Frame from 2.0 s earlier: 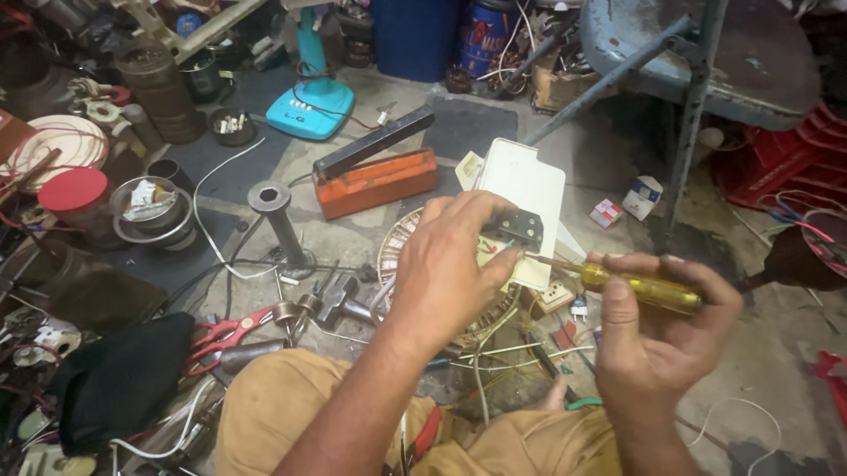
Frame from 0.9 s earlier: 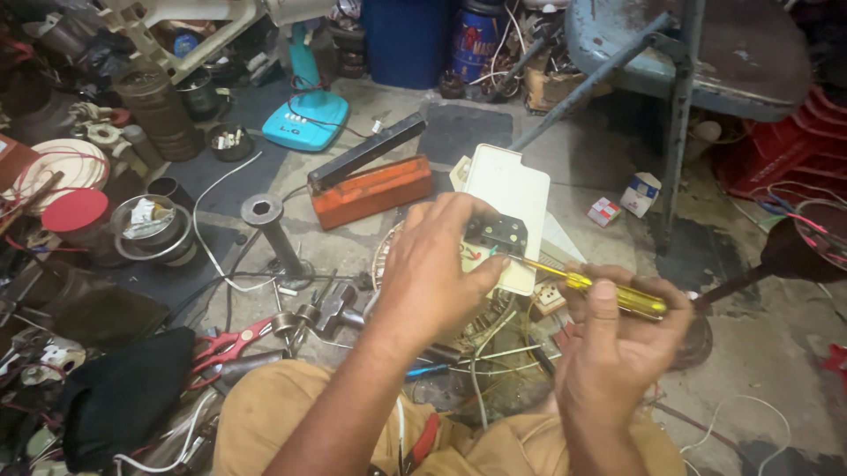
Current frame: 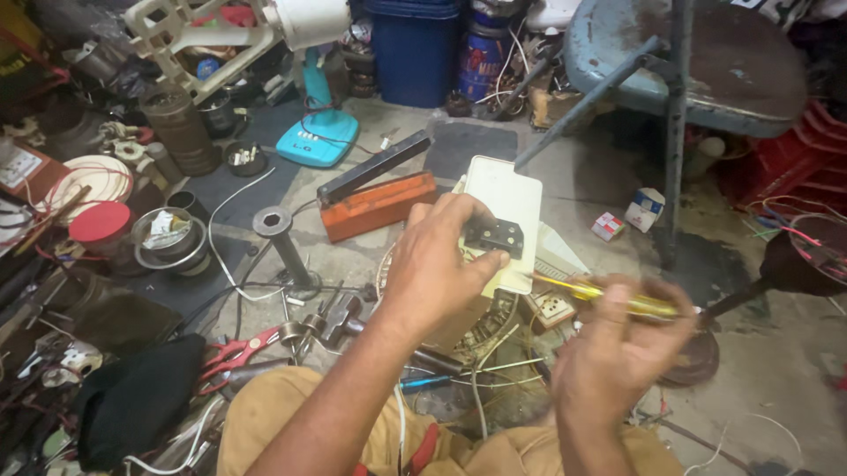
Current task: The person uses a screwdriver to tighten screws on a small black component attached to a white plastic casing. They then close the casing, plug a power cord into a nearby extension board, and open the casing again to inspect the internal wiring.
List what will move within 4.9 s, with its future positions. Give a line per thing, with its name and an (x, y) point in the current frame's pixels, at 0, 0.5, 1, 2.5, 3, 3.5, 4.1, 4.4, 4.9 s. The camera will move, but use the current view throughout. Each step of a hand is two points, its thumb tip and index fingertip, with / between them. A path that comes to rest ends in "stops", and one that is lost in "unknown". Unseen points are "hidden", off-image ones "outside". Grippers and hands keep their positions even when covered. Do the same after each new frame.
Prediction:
yellow-handled screwdriver: (596, 294) (635, 234) (571, 204) (537, 201) (537, 196) (537, 199) (554, 204) (529, 228) (513, 229)
white plastic casing: (502, 222) (503, 227) (497, 224) (493, 225) (493, 226) (493, 227) (483, 215) (475, 210) (465, 203)
black terminal block: (495, 237) (496, 242) (493, 241) (491, 240) (491, 240) (490, 242) (481, 233) (480, 234) (473, 231)
left hand: (502, 263)/(484, 224) (501, 271)/(501, 227) (501, 268)/(496, 225) (500, 268)/(495, 224) (500, 267)/(495, 223) (501, 269)/(496, 225) (488, 260)/(485, 216) (486, 257)/(483, 215) (479, 257)/(474, 214)
right hand: (618, 284)/(654, 281) (663, 210)/(678, 180) (550, 215)/(609, 134) (528, 203)/(539, 133) (540, 199)/(551, 120) (527, 218)/(532, 144) (576, 221)/(567, 186) (554, 236)/(533, 195) (546, 225)/(536, 202)

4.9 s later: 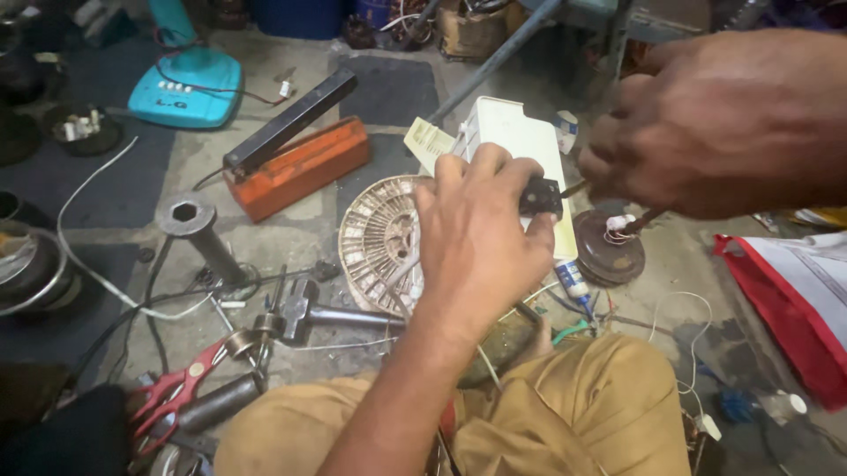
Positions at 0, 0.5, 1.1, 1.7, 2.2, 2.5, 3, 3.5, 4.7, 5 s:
yellow-handled screwdriver: (577, 188) (561, 195) (571, 199) (567, 194) (564, 191) (617, 198) (594, 238) (606, 241) (604, 233) (597, 231)
white plastic casing: (521, 165) (506, 166) (510, 163) (501, 157) (500, 156) (531, 177) (552, 189) (557, 194) (568, 182) (566, 184)
black terminal block: (536, 197) (524, 198) (534, 201) (526, 188) (526, 193) (539, 203) (554, 204) (559, 209) (565, 201) (561, 201)
left hand: (548, 226)/(535, 177) (537, 225)/(521, 174) (542, 228)/(532, 176) (536, 216)/(523, 163) (536, 220)/(523, 168) (550, 230)/(539, 167) (526, 198)/(541, 180) (529, 197)/(535, 182) (545, 232)/(544, 221) (533, 242)/(514, 230)
right hand: (627, 181)/(600, 154) (641, 187)/(635, 147) (581, 189)/(624, 187) (625, 178)/(588, 151) (600, 186)/(594, 191) (640, 214)/(622, 191) (602, 249)/(593, 230) (587, 247)/(593, 240) (591, 240)/(595, 229) (586, 237)/(595, 226)

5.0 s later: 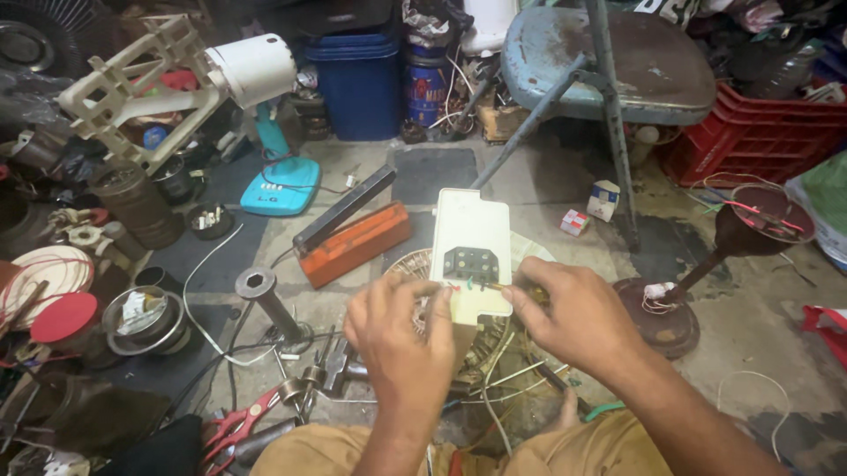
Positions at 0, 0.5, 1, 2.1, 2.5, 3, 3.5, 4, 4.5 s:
yellow-handled screwdriver: (521, 290) (516, 289) (508, 290) (498, 288) (501, 291) (506, 295) (503, 289) (541, 290) (529, 288)
white plastic casing: (472, 251) (471, 251) (473, 252) (478, 254) (483, 260) (488, 262) (490, 256) stops
black terminal block: (470, 264) (469, 264) (473, 267) (477, 267) (481, 272) (486, 275) (488, 265) stops
left hand: (447, 297)/(432, 288) (455, 285)/(450, 280) (462, 294)/(456, 292) (488, 336)/(460, 289) (491, 340)/(471, 290) (488, 345)/(476, 292) (460, 304)/(460, 288) (471, 301)/(474, 293) (469, 292)/(474, 289)
right hand: (509, 295)/(523, 285) (505, 293)/(518, 283) (514, 297)/(525, 289) (501, 301)/(508, 286) (507, 304)/(511, 291) (509, 309)/(514, 292) (510, 302)/(516, 294) (513, 303)/(519, 293) (541, 303)/(540, 295)

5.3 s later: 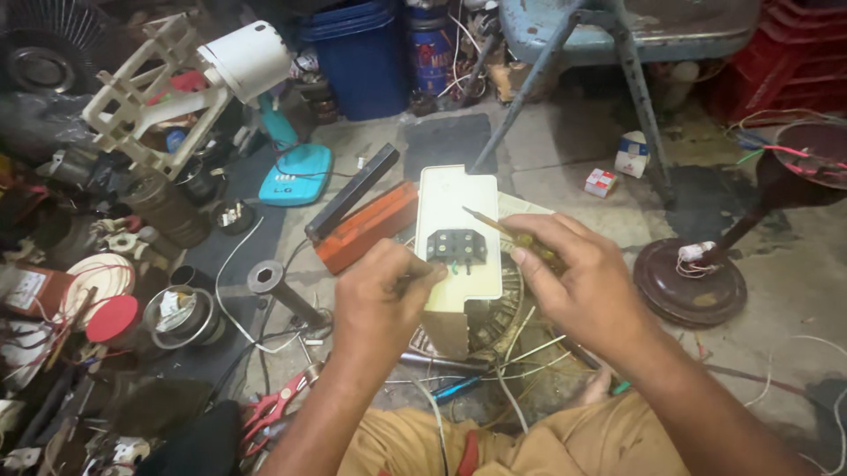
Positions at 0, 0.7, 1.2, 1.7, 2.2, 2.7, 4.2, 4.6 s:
yellow-handled screwdriver: (527, 242) (512, 193) (469, 204) (454, 215) (541, 234) (512, 262) (504, 265) (515, 257)
white plastic casing: (459, 238) (450, 247) (441, 249) (441, 250) (438, 247) (444, 238) (448, 235) (459, 234)
black terminal block: (457, 246) (449, 261) (442, 262) (441, 262) (439, 260) (451, 250) (447, 254) (456, 251)
left hand: (442, 274)/(422, 273) (436, 286)/(419, 283) (431, 286)/(412, 285) (428, 286)/(411, 287) (431, 284)/(408, 285) (439, 284)/(428, 279) (435, 277)/(423, 276) (445, 277)/(442, 235)
right hand: (520, 255)/(511, 222) (526, 188)/(536, 127) (463, 197)/(469, 139) (453, 215)/(432, 157) (525, 229)/(509, 164) (468, 271)/(472, 230) (457, 281)/(460, 240) (469, 275)/(470, 238)

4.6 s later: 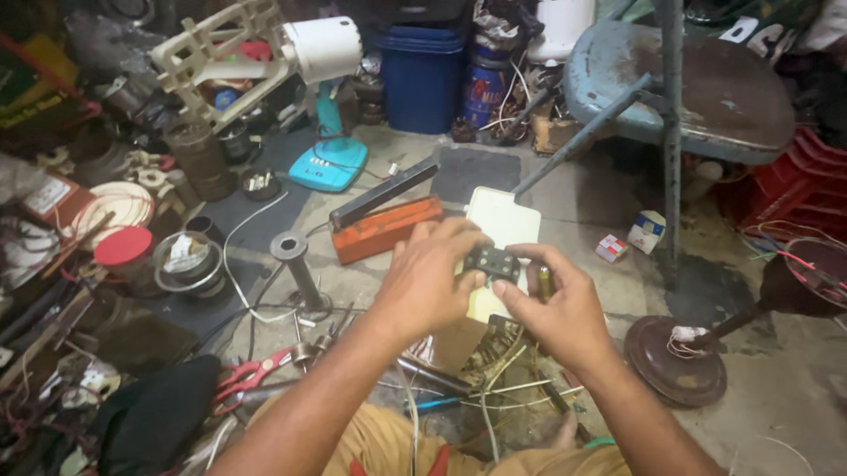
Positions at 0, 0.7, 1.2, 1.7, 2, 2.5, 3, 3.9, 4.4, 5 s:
yellow-handled screwdriver: (544, 282) (526, 225) (516, 224) (512, 225) (521, 230) (507, 222) (490, 216) stops
white plastic casing: (500, 249) (488, 251) stops
right hand: (499, 287)/(505, 256) (521, 210)/(540, 171) (509, 208)/(526, 176) (509, 218)/(520, 185) (513, 229)/(526, 170) (488, 226)/(496, 151) (486, 224)/(488, 152) (489, 220)/(495, 155) (486, 223)/(495, 162) (488, 230)/(496, 178)

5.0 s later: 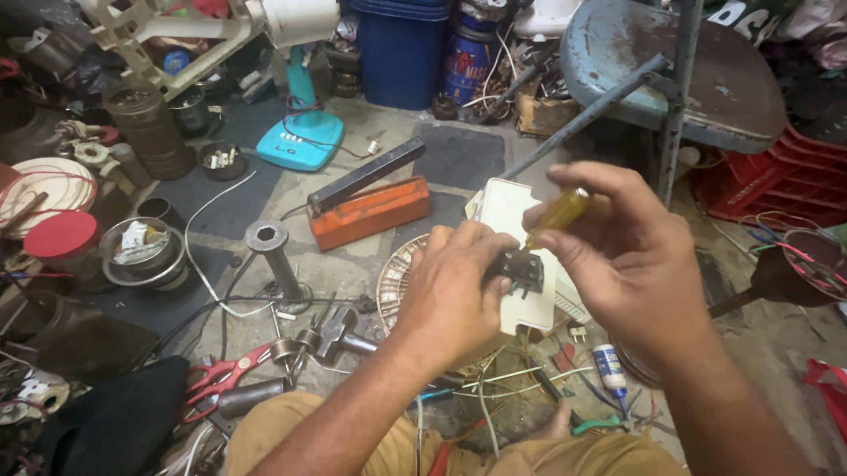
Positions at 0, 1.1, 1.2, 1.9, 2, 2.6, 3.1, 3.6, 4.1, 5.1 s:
yellow-handled screwdriver: (551, 222) (523, 256) (525, 261) (529, 261) (524, 256) (534, 264) (544, 274) (535, 270) (598, 286) (661, 302)
white plastic casing: (516, 254) (495, 250) (484, 249) (474, 241) (473, 237) (490, 247) (502, 256) (513, 256) (504, 257) (524, 263)
black terminal block: (517, 270) (502, 274) (499, 274) (495, 268) (493, 265) (505, 271) (502, 270) (509, 272) (500, 275) (517, 298)
left hand: (503, 289)/(512, 248) (490, 292)/(501, 249) (487, 290)/(498, 245) (482, 288)/(490, 250) (482, 288)/(489, 245) (492, 290)/(503, 245) (492, 296)/(498, 249) (500, 298)/(505, 252) (492, 299)/(499, 254) (512, 316)/(511, 277)
right hand: (543, 237)/(556, 176) (559, 251)/(562, 229) (560, 259)/(583, 238) (590, 257)/(583, 241) (557, 258)/(576, 249) (554, 270)/(594, 267) (602, 313)/(562, 266) (596, 304)/(554, 275) (599, 289)/(578, 273) (654, 351)/(652, 330)

